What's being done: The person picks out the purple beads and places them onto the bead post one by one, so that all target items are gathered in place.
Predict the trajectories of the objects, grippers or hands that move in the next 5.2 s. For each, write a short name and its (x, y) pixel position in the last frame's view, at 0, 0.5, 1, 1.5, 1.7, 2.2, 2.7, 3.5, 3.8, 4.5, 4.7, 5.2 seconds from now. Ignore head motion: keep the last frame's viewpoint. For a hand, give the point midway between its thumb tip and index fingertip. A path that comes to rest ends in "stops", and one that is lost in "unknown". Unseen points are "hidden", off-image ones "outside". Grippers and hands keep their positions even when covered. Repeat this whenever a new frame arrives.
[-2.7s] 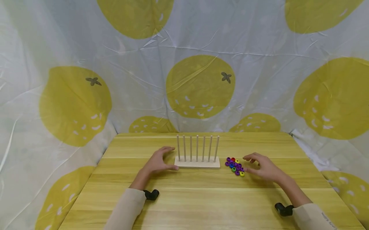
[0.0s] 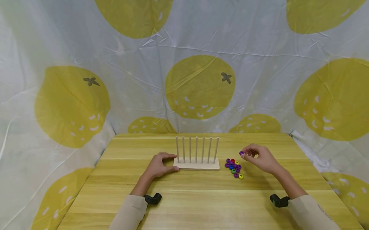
purple bead: (242, 153) (236, 143) (225, 137) (212, 136) (206, 134) (193, 132) (183, 135) (177, 137) (179, 162) stops
right hand: (239, 156) (234, 146) (222, 139) (208, 138) (203, 136) (189, 134) (179, 136) (173, 139) (173, 138) (181, 136) (189, 136) (212, 135)

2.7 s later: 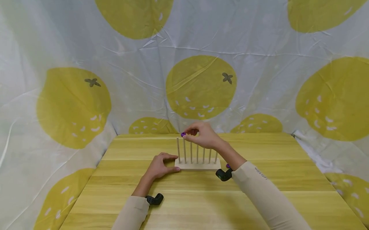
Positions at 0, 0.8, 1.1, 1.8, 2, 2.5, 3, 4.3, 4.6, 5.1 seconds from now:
purple bead: (183, 135) (177, 137) (179, 163) stops
right hand: (180, 137) (173, 139) (174, 138) (182, 136) (189, 136) (213, 135) (229, 145) (240, 167) stops

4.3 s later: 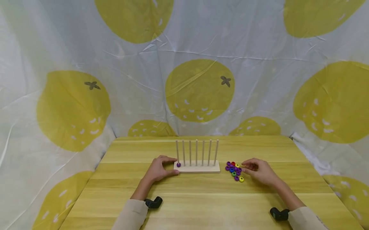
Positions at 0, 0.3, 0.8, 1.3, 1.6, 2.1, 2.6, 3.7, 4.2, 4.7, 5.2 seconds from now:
purple bead: (239, 170) (239, 170) (239, 170) (240, 170) (240, 169) (242, 167) (245, 158) (227, 142) (216, 136) (201, 134) (191, 134)
right hand: (239, 169) (240, 170) (238, 171) (237, 172) (237, 171) (239, 169) (242, 161) (225, 144) (213, 139) (198, 137) (188, 137)

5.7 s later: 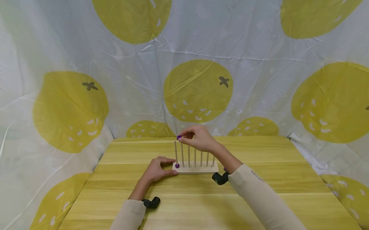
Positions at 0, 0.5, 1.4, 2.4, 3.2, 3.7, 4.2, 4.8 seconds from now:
purple bead: (179, 137) (176, 139) (177, 164) stops
right hand: (175, 140) (172, 141) (171, 142) (187, 139) (216, 143) (230, 152) (234, 163) (237, 173)

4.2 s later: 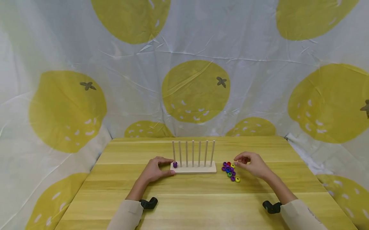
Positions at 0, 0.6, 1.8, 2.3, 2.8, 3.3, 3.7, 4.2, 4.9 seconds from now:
purple bead: (234, 173) (234, 173) (233, 172) (233, 171) (233, 167) (229, 154) (224, 142) (212, 135) (191, 134)
right hand: (232, 163) (234, 173) (231, 174) (230, 174) (230, 170) (226, 156) (221, 145) (208, 138) (187, 136)

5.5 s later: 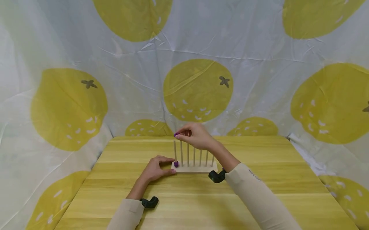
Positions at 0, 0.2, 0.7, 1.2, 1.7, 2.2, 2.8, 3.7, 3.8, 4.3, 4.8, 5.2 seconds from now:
purple bead: (176, 135) (174, 137) (174, 138) (175, 140) (176, 161) stops
right hand: (172, 137) (170, 139) (169, 141) (170, 141) (173, 138) (189, 137) (211, 139) (232, 159) (233, 161) (234, 168) (235, 171) (233, 172)

